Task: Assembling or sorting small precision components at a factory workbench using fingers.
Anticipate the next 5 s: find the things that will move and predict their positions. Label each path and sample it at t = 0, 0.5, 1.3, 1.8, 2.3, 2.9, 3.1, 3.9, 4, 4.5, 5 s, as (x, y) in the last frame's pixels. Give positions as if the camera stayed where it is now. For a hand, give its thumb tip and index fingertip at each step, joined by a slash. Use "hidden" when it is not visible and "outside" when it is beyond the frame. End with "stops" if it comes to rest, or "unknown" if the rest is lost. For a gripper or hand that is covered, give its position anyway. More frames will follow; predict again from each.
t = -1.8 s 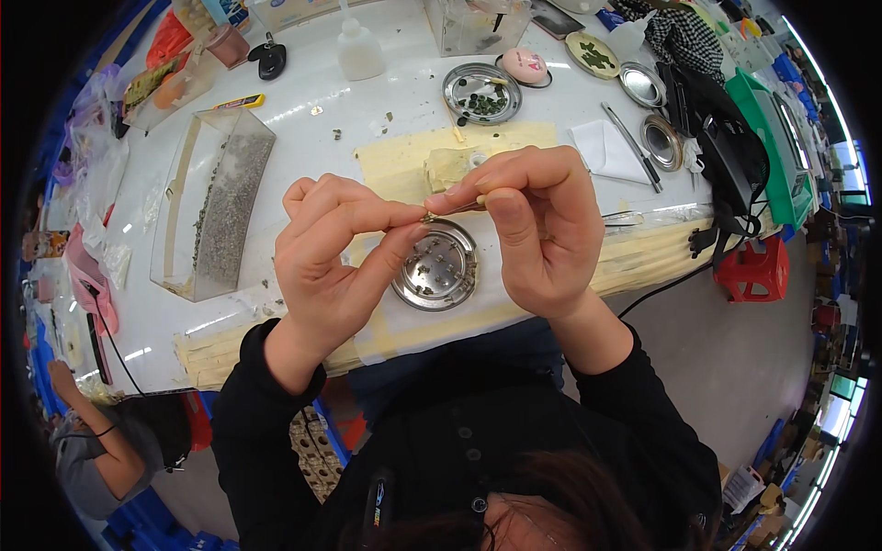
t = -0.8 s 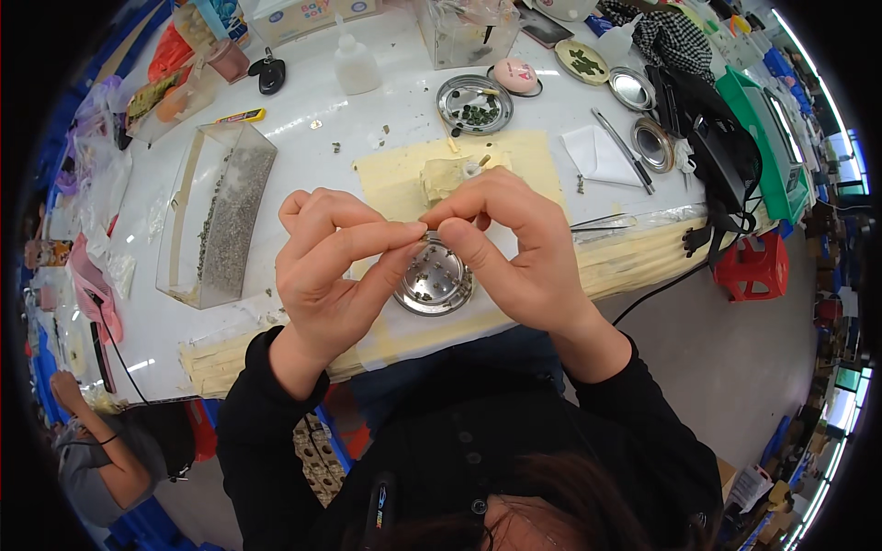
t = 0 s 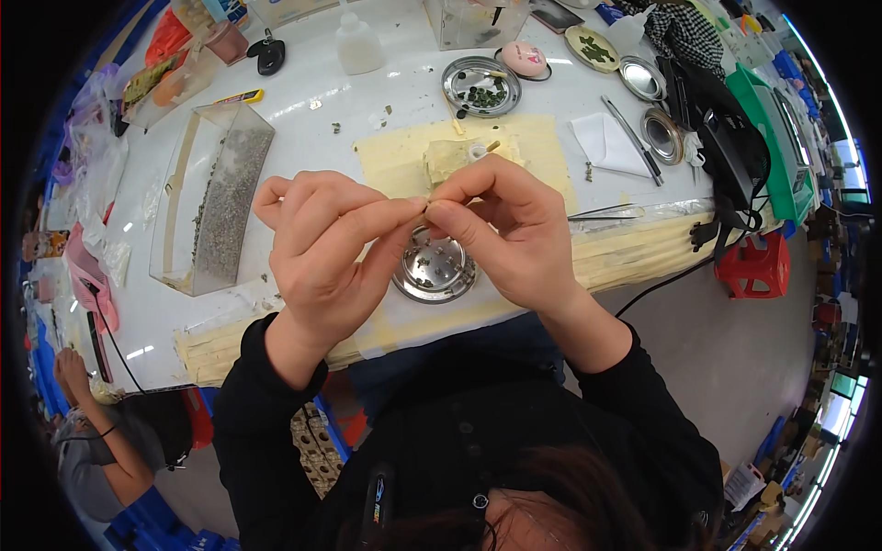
small metal jewelry setting: (427, 205) (424, 208) (429, 208) (434, 216) (437, 226) (440, 234) (442, 220) stops
left hand: (402, 219)/(410, 206) (406, 220)/(412, 206) (407, 225)/(413, 205) (419, 228)/(420, 211) (426, 241)/(423, 215) (428, 251)/(430, 228) (423, 232)/(426, 215) (419, 232)/(422, 208) (417, 229)/(420, 207) (421, 229)/(419, 211) (423, 232)/(422, 215)
right hand: (439, 208)/(436, 206) (442, 205)/(434, 207) (438, 209)/(435, 207) (451, 210)/(442, 216) (445, 211)/(431, 223) (449, 228)/(438, 228) (457, 208)/(440, 213) (442, 210)/(432, 218) (446, 207)/(436, 214) stops

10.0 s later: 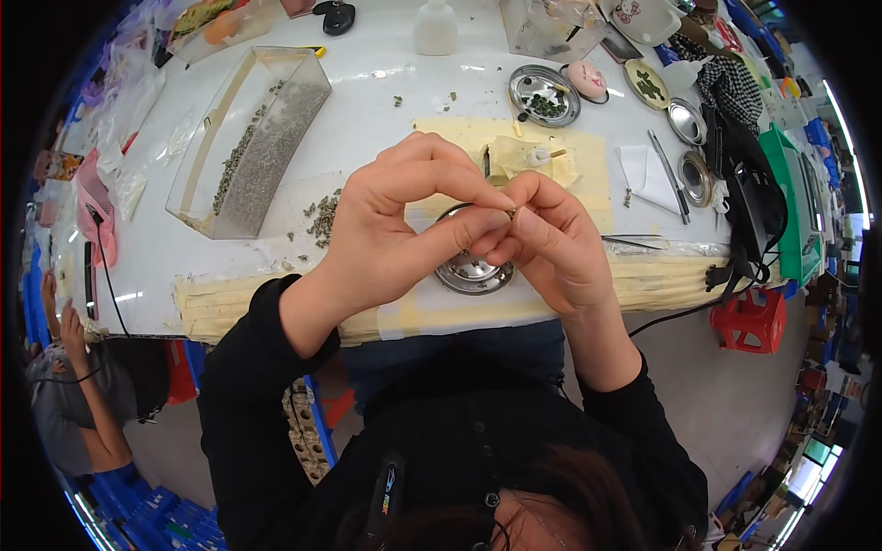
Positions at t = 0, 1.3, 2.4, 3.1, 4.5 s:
small metal jewelry setting: (511, 214) (501, 204) (497, 206) (496, 198) (480, 243)
left hand: (483, 225)/(494, 209) (475, 213)/(484, 197) (474, 216)/(481, 198) (467, 205)/(478, 190) (456, 248)/(470, 237)
right hand: (521, 208)/(506, 210) (518, 197)/(495, 203) (517, 201)/(497, 210) (515, 204)/(503, 200) (583, 178)/(553, 180)

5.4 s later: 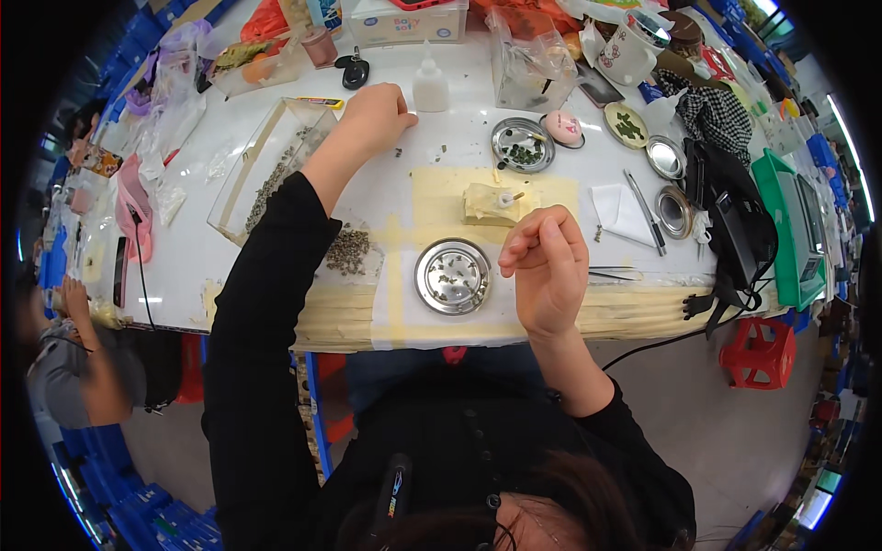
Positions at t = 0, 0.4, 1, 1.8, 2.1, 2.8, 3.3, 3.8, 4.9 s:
small metal stud: hidden (409, 117) (343, 177) (354, 233) (361, 228) (380, 220) hidden hidden hidden
pink plastic bag: (132, 207) (132, 207) (132, 207) (132, 207) (132, 207) (132, 207) (132, 207) (132, 207) (126, 182)
left hand: (408, 116)/(396, 113) (406, 120)/(397, 117) (322, 177)/(349, 159) (329, 228)/(363, 213) (335, 223)/(369, 212) (353, 212)/(385, 204) (354, 221)/(367, 205) (159, 213)/(160, 198) (150, 173)/(151, 171)
right hand: (551, 220)/(531, 231) (542, 221)/(522, 232) (389, 335)/(394, 331) (372, 325)/(377, 323) (380, 323)/(385, 321) (405, 316)/(413, 313) (642, 241)/(645, 242) (669, 238)/(668, 237) (667, 232)/(667, 231)

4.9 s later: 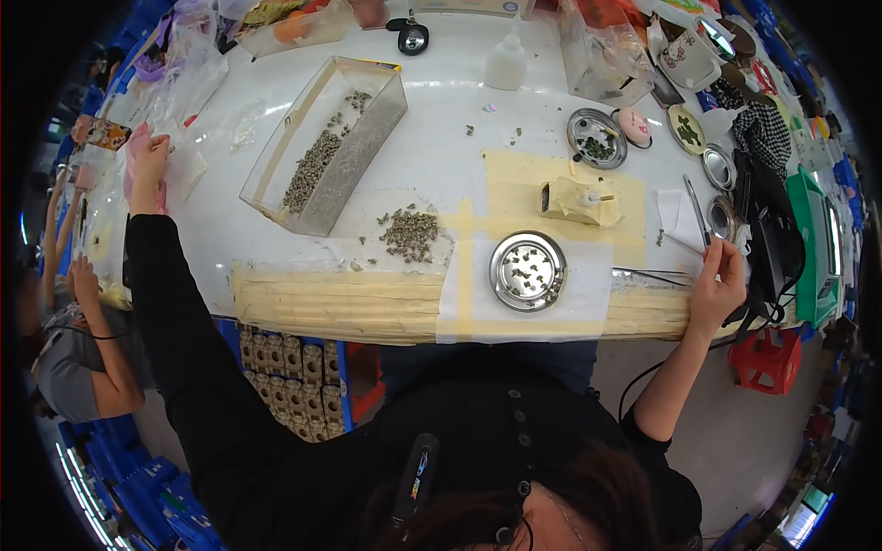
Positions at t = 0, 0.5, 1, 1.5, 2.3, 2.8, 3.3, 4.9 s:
pink plastic bag: (141, 149) (141, 154) (145, 157) (146, 173) (147, 180) stops
small clear bag of parts: hidden hidden hidden hidden hidden (156, 156) (155, 180) (173, 201)
left hand: (168, 138)/(169, 136) (156, 146)/(156, 143) (156, 146)/(160, 147) (156, 140)/(159, 139) (151, 133)/(152, 112) (146, 166)/(143, 155) (141, 199)/(144, 192) (158, 201)/(155, 197)

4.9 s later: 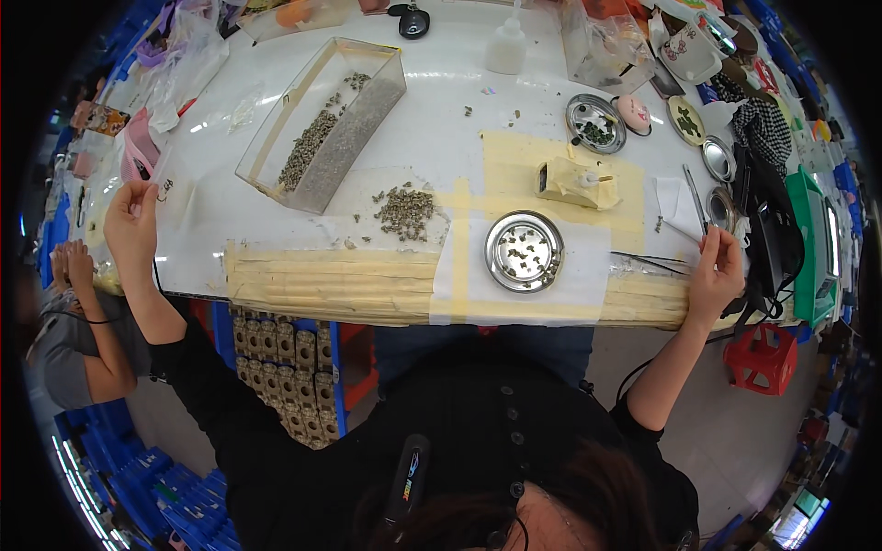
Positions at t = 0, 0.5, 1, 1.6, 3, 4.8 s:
small clear bag of parts: (165, 186) (162, 181) (155, 172) (159, 176) (147, 166) hidden
left hand: (151, 186)/(148, 182) (154, 178)/(159, 177) (145, 150)/(147, 152) (154, 143)/(153, 148) (132, 138)/(133, 152) unknown

